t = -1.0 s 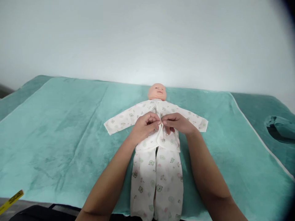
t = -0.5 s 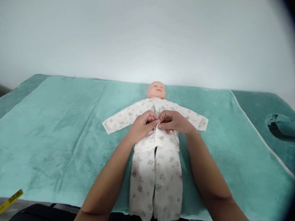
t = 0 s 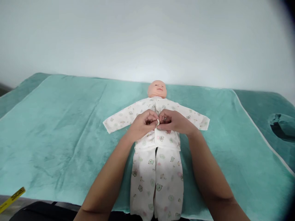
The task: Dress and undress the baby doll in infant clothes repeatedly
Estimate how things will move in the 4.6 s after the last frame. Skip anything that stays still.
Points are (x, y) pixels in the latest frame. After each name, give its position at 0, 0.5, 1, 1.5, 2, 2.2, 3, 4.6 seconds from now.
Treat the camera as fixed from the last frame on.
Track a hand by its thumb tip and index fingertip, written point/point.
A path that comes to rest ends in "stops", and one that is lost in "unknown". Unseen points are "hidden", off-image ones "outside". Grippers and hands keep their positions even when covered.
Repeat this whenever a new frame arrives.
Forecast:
left hand: (157, 122)/(157, 119) (157, 119)/(154, 117) (158, 123)/(156, 118) (123, 117)/(122, 110) (96, 118)/(96, 116) (107, 119)/(102, 115) (139, 161)/(141, 155) (148, 136)/(146, 132)
right hand: (159, 127)/(162, 123) (159, 122)/(161, 123) (160, 122)/(161, 124) (195, 116)/(196, 113) (219, 117)/(213, 119) (213, 120)/(213, 118) (177, 159)/(179, 157) (174, 132)/(172, 134)

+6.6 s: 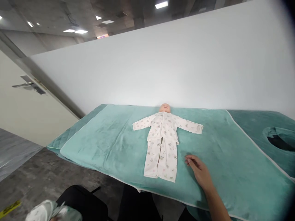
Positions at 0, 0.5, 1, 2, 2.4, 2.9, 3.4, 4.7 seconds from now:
white baby shirt with teal print: hidden (166, 163) (218, 140) (194, 134) stops
right hand: (188, 158)/(186, 157) (158, 180)/(171, 147) (217, 153)/(221, 139) (163, 113)/(163, 115) (164, 112)/(165, 115) (163, 114)/(166, 117) (165, 119)/(167, 122) (168, 120)/(170, 121)

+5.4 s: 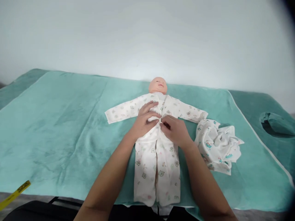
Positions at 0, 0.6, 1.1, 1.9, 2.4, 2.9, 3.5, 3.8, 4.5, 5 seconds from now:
baby doll: (158, 114) (158, 114) (158, 114) (158, 114) (158, 114) (155, 119) (161, 120) (157, 121) (159, 119) (157, 118)
cream printed button-up baby shirt: (158, 119) (158, 120) (173, 118) (183, 113) (136, 113) (134, 116) (140, 120) (139, 122) (182, 118) (184, 115)
left hand: (158, 120)/(160, 119) (158, 118)/(162, 118) (147, 109)/(149, 111) (134, 105)/(134, 99) (125, 104)/(128, 102) (124, 104)/(126, 102) (123, 110)/(126, 104) (126, 111)/(124, 101) (131, 111)/(129, 101) (172, 111)/(174, 100)
right hand: (163, 124)/(164, 128) (165, 117)/(163, 121) (182, 112)/(180, 115) (151, 105)/(148, 101) (138, 105)/(140, 99) (132, 109)/(129, 104) (142, 100)/(142, 98) (136, 104)/(136, 100) (192, 111)/(193, 108) (201, 109)/(198, 109)

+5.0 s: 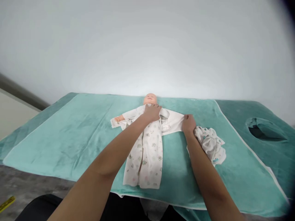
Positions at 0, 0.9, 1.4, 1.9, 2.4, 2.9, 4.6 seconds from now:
baby doll: (149, 123) (140, 121) (145, 126) (146, 124) stops
cream printed button-up baby shirt: (172, 122) (165, 123) (166, 129) (150, 143) stops
cream printed baby pants: (145, 153) (145, 153) (145, 153) (140, 152) (138, 159) (139, 164) outside
left hand: (159, 117)/(161, 109) (156, 107)/(154, 102) (155, 119)/(157, 115) (140, 125)/(137, 118) (132, 135)/(132, 128) (134, 150)/(132, 141) outside
right hand: (186, 116)/(185, 117) (188, 116)/(185, 116) (188, 115)/(185, 115) (149, 124)/(154, 118) (151, 139)/(155, 131) (153, 145)/(156, 142) outside

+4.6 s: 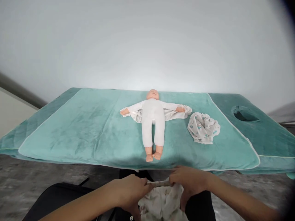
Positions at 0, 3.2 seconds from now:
cream printed button-up baby shirt: (171, 114) (146, 114)
left hand: outside/(155, 197) (124, 129)/(129, 121)
right hand: (175, 201)/(172, 189) (153, 107)/(155, 109)

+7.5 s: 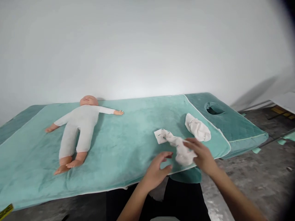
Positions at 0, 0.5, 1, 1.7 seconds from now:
white baby shirt with teal print: (179, 148) (188, 142) (197, 137) (196, 147)
white baby pants with teal print: (198, 128) (198, 128) (181, 130) (133, 136)
left hand: (171, 163)/(174, 153) (197, 131)/(193, 128) unknown

